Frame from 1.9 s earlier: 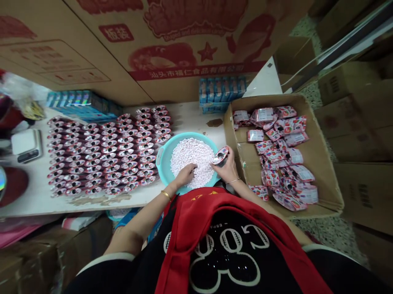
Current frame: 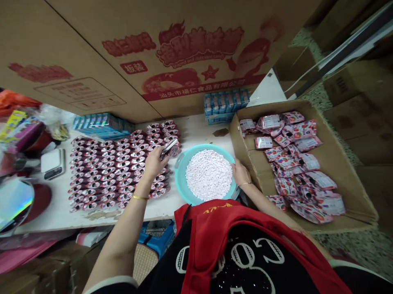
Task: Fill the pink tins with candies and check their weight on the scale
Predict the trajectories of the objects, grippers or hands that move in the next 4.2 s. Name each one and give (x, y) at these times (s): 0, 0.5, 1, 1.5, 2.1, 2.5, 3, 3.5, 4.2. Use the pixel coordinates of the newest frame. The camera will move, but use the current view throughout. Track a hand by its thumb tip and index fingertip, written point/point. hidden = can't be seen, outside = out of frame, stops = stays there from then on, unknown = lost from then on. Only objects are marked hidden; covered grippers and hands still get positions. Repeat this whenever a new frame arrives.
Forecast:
metal scoop: (168, 148) (173, 150) (204, 182) (219, 173) (216, 170) (216, 170) (205, 160) (218, 176) (222, 173)
pink candy pouch: hidden hidden (289, 175) (266, 168) (257, 170) (228, 172) (237, 166) (240, 169) (227, 175)
left hand: (169, 155)/(167, 148) (174, 155)/(170, 150) (198, 184)/(200, 185) (220, 175)/(222, 171) (212, 174)/(214, 170) (210, 174)/(210, 174) (199, 163)/(201, 162) (217, 179)/(223, 176) (216, 174)/(219, 174)
right hand: (232, 163)/(233, 159) (275, 165)/(273, 164) (277, 182)/(295, 169) (259, 172)/(266, 164) (253, 176)/(255, 167) (230, 176)/(226, 168) (236, 172)/(236, 164) (239, 175)/(241, 167) (229, 178)/(223, 168)

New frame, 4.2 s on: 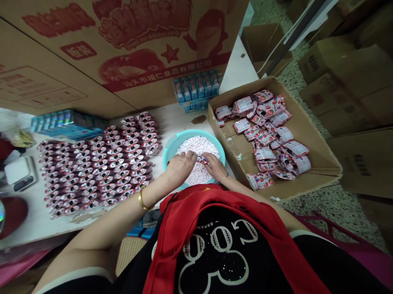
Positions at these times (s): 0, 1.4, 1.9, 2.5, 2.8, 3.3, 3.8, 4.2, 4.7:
metal scoop: (196, 158) (154, 152) (196, 162) (193, 163) (196, 157) (181, 148) (199, 166) (192, 164) (198, 158)
pink candy pouch: (203, 160) (139, 160) (152, 151) stops
pink candy pouch: hidden (238, 159) (225, 153) (207, 156) (203, 159) (208, 152) (214, 151) (208, 154) (204, 159)
left hand: (189, 160)/(193, 160) (157, 159)/(157, 155) (194, 165)/(199, 163) (186, 167)/(189, 162) (187, 161)/(194, 155) (176, 153)/(180, 151) (195, 171)/(203, 166) (186, 168)/(190, 163) (189, 160)/(195, 159)
right hand: (206, 163)/(200, 155) (234, 156)/(239, 150) (230, 153)/(234, 146) (212, 152)/(212, 150) (206, 154)/(207, 151) (215, 151)/(215, 148) (223, 149)/(222, 151) (214, 152)/(214, 151) (205, 155)/(205, 156)

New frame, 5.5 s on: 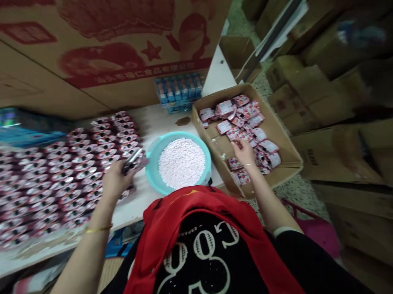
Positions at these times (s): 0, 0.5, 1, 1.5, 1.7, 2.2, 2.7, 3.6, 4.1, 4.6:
metal scoop: (132, 159) (135, 161) (180, 172) (186, 165) (184, 163) (179, 151) (187, 165) (188, 163) (166, 166) (133, 175)
pink candy pouch: (235, 163) (238, 159) (219, 162) (208, 164) (199, 163) (196, 157) (206, 151) (196, 165) (173, 171) (137, 179)
left hand: (140, 168)/(132, 165) (140, 167)/(130, 161) (180, 175)/(182, 173) (181, 167)/(182, 163) (177, 166)/(178, 164) (170, 155)/(173, 155) (185, 171)/(191, 166) (179, 165)/(184, 163) (170, 176)/(164, 169) (140, 182)/(133, 178)
right hand: (230, 144)/(232, 143) (232, 164)/(239, 154) (216, 166)/(220, 150) (207, 169)/(210, 164) (201, 167)/(200, 162) (199, 164)/(198, 157) (203, 157)/(208, 153) (196, 167)/(193, 162) (197, 162)/(197, 152) (235, 149)/(248, 139)

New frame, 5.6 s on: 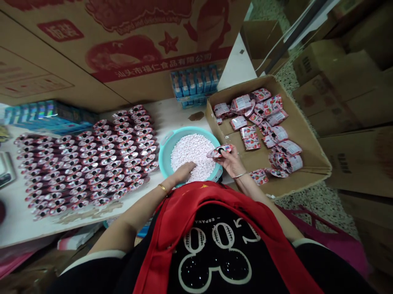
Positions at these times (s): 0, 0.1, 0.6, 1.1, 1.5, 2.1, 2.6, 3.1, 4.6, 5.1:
metal scoop: (193, 167) (192, 167) (192, 158) (175, 160) (198, 164) (193, 157) (191, 155) (166, 167) (194, 165) (194, 156)
pink candy pouch: (220, 152) (220, 151) (203, 155) (206, 152) (210, 149) (202, 154) (204, 156) (170, 170) (151, 175) (151, 175)
pink candy pouch: (251, 142) (251, 142) (251, 142) (251, 142) (251, 142) (251, 142) (251, 142) (251, 142) (218, 149) (203, 157)
left hand: (189, 172)/(197, 167) (188, 172)/(196, 167) (184, 163)/(187, 162) (170, 162)/(173, 163) (195, 168)/(201, 167) (184, 161)/(186, 160) (185, 159)/(186, 153) (167, 174)/(165, 166) (195, 168)/(199, 164) (186, 159)/(189, 159)
right hand: (222, 152)/(227, 147) (220, 151)/(225, 147) (206, 153)/(208, 151) (213, 148)/(213, 148) (218, 146)/(218, 148) (206, 151)/(208, 150) (208, 151)/(209, 153) (212, 149)/(212, 145) (215, 155)/(220, 147) (203, 161)/(201, 153)

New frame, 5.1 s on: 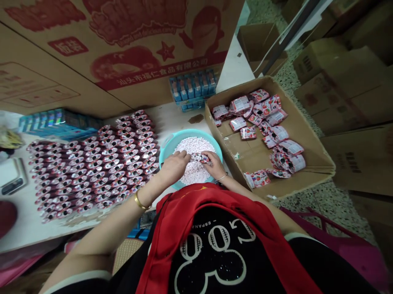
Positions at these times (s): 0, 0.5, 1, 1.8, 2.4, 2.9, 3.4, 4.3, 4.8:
metal scoop: (193, 158) (184, 145) (198, 169) (200, 160) (174, 176) (153, 180) (166, 168) (161, 151) (186, 158)
pink candy pouch: (202, 158) (208, 152) (213, 149) (205, 161) (180, 179) (158, 182) (154, 181) stops
pink candy pouch: (257, 179) (257, 179) (257, 179) (257, 179) (257, 179) (257, 179) (258, 177) (239, 160) (213, 171)
left hand: (185, 161)/(189, 161) (178, 148)/(181, 148) (194, 174)/(202, 170) (192, 162)/(199, 156) (175, 186)/(173, 178) (154, 189)/(150, 181) (171, 172)/(166, 169) (165, 160)/(161, 156) (185, 163)/(190, 160)
right hand: (203, 162)/(200, 155) (208, 156)/(209, 149) (211, 154)/(214, 147) (203, 164)/(200, 157) (191, 180)/(190, 169) (240, 152)/(243, 148) (246, 175)/(256, 168) (242, 154)/(243, 153) (215, 172)/(213, 161)

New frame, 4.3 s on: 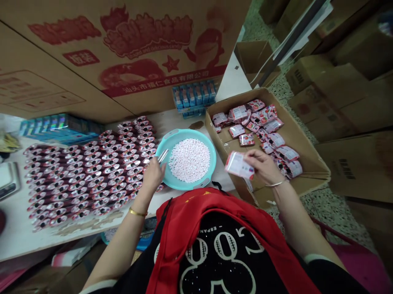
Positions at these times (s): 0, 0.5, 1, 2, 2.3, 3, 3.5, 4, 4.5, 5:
metal scoop: (163, 156) (186, 163) (184, 161) (183, 155) (189, 163) (190, 158) (194, 146) (157, 113) (182, 144) (189, 167)
pink candy pouch: (240, 165) (215, 176) (205, 156) (204, 155) (207, 153) (195, 160) (194, 150) (158, 117) stops
pink candy pouch: (236, 131) (236, 131) (236, 131) (236, 131) (236, 131) (236, 131) (236, 131) (234, 130) (241, 131) (216, 155)
left hand: (166, 164)/(162, 161) (185, 168)/(191, 165) (180, 165)/(182, 161) (181, 157)/(186, 155) (187, 167)/(192, 162) (180, 159)/(183, 160) (188, 149)/(188, 144) (155, 116)/(153, 113) (178, 150)/(181, 149) (189, 169)/(194, 166)
right hand: (242, 159)/(244, 158) (217, 176)/(215, 166) (205, 161)/(203, 152) (203, 159)/(203, 151) (204, 156)/(205, 149) (196, 162)/(191, 154) (197, 149)/(197, 137) (228, 133)/(233, 126) (234, 135)/(241, 129) (213, 160)/(217, 151)

